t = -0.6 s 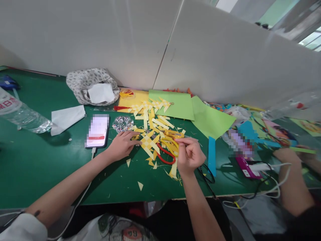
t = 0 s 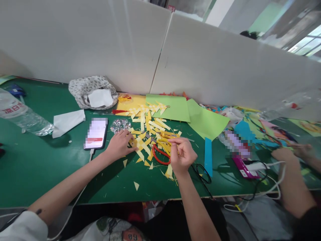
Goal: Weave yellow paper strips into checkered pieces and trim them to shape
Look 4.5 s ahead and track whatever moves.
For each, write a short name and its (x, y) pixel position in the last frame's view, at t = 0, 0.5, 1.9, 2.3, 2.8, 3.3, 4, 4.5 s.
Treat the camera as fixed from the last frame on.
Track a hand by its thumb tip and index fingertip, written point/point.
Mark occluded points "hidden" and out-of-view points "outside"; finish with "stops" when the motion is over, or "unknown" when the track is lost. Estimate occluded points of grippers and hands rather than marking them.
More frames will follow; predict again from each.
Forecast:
woven yellow paper chain with red tassel: (144, 110) (144, 110) hidden (144, 109) (239, 47) (170, 110) stops
left hand: (137, 146)/(132, 140) (138, 147)/(133, 143) (114, 98)/(112, 92) (123, 108)/(123, 104) (101, 131)/(106, 130) (122, 143)/(128, 144) (126, 153)/(130, 154) (126, 141)/(127, 136)

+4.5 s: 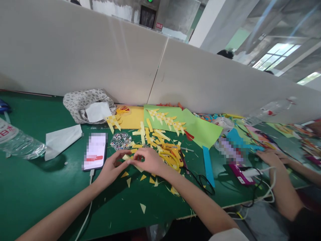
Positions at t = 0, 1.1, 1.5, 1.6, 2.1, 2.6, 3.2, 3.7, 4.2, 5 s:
pale yellow paper strip: (127, 159) (136, 165) (135, 165) (136, 167) (137, 171) (137, 171) (137, 170) (139, 176) stops
left hand: (130, 160)/(131, 154) (128, 156)/(132, 154) (130, 157)/(132, 151) (130, 160)/(132, 153) (131, 160)/(132, 155) (130, 158)/(132, 155) (126, 152)/(130, 152) (131, 161)/(132, 156) (128, 156)/(133, 158) (129, 160)/(132, 158)
right hand: (131, 159)/(134, 160) (142, 151)/(142, 139) (129, 168)/(130, 153) (128, 169)/(131, 151) (141, 134)/(145, 136) (138, 138)/(141, 136) (132, 169)/(140, 166) (144, 138)/(149, 141) (151, 133)/(152, 136) (146, 142)/(145, 145)

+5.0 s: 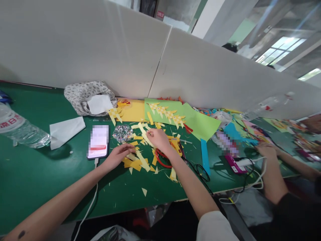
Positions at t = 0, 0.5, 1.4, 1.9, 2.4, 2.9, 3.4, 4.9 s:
yellow-orange glue gun: (175, 141) (175, 141) (174, 141) (173, 141) (177, 139) (181, 135) (187, 137) (192, 142)
left hand: (132, 149)/(135, 148) (135, 155)/(132, 154) (132, 154)/(134, 157) (142, 150)/(144, 143) (157, 143)/(155, 146) (161, 146)/(164, 147) (161, 133)/(159, 130) (167, 144)/(162, 138)
right hand: (148, 134)/(147, 136) (135, 146)/(137, 149) (167, 141)/(168, 142) (173, 144)/(179, 144) (174, 141)/(180, 142) (179, 139)/(186, 140) (190, 138)/(193, 139) (167, 145)/(166, 142)

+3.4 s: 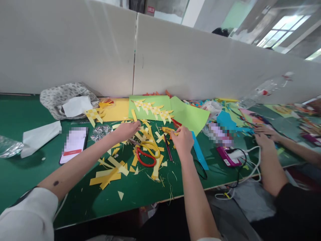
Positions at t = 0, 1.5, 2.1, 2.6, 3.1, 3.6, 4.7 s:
bunch of pale and bright yellow paper strips: hidden (136, 134) (147, 141) (149, 145) (152, 149) (136, 129) (127, 128)
left hand: (140, 129)/(139, 127) (141, 140)/(139, 135) (146, 142)/(146, 140) (159, 181)/(159, 166) (154, 153)/(151, 154) (142, 132)/(142, 128) (129, 128)/(129, 127)
right hand: (173, 132)/(176, 132) (143, 141)/(144, 138) (165, 133)/(166, 127) (165, 134)/(164, 126) (163, 132)/(163, 127) (157, 136)/(156, 131) (165, 167)/(165, 158)

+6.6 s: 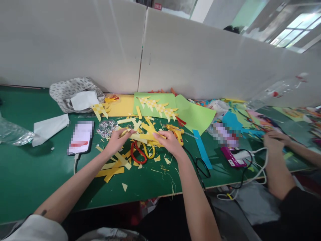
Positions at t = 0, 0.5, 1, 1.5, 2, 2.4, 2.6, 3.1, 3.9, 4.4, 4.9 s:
bunch of pale and bright yellow paper strips: (139, 137) (138, 133) (130, 127) (129, 126) (129, 125) (129, 126) (128, 125) (118, 120) (124, 126) stops
bunch of bright yellow paper strips: hidden hidden hidden (151, 131) (151, 131) (157, 122) (152, 128) (158, 126) (156, 123) (153, 122) (135, 135)
left hand: (134, 131)/(136, 134) (136, 134)/(132, 140) (124, 125)/(120, 129) (121, 124)/(119, 127) (120, 123)/(118, 127) (121, 123)/(118, 129) (121, 123)/(117, 129) (108, 114)/(99, 118) (136, 130)/(131, 129) (133, 123)/(131, 124) (100, 142)/(100, 142)
right hand: (153, 133)/(160, 142) (136, 139)/(136, 144) (163, 148)/(167, 147) (167, 128)/(168, 127) (152, 136)/(155, 136) (157, 127)/(159, 123) (155, 134)/(156, 123) (156, 136)/(155, 130) (156, 128)/(159, 126) (152, 126)/(153, 126) (142, 130)/(142, 131)

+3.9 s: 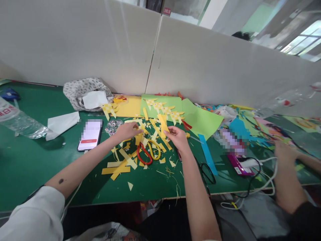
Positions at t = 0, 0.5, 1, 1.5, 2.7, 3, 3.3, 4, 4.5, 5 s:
bunch of bright yellow paper strips: (164, 125) (161, 125) (142, 136) (140, 134) (140, 134) (140, 134) hidden hidden hidden hidden
long pale yellow paper strip: hidden hidden (114, 153) (115, 152) (102, 157) (75, 132) (109, 137) (123, 183) (133, 155) (120, 160)
bright yellow paper strip: (116, 170) (116, 170) (116, 170) (116, 170) (116, 170) (115, 164) (133, 141) (125, 146) (136, 145) (135, 149)
left hand: (143, 131)/(138, 130) (141, 124)/(139, 125) (109, 140)/(108, 141) (113, 144)/(122, 143) (110, 134)/(115, 135) (94, 122)/(94, 129) (118, 141)/(111, 149) (127, 162)/(121, 165) (123, 151)/(123, 152) (124, 152)/(122, 148)
right hand: (164, 131)/(166, 128) (159, 128)/(160, 128) (150, 132)/(149, 132) (133, 145)/(137, 151) (118, 162)/(121, 156) (120, 171)/(126, 169) (133, 149)/(137, 149) (122, 158)/(124, 158) (139, 145)/(143, 143) (139, 147)/(140, 143)

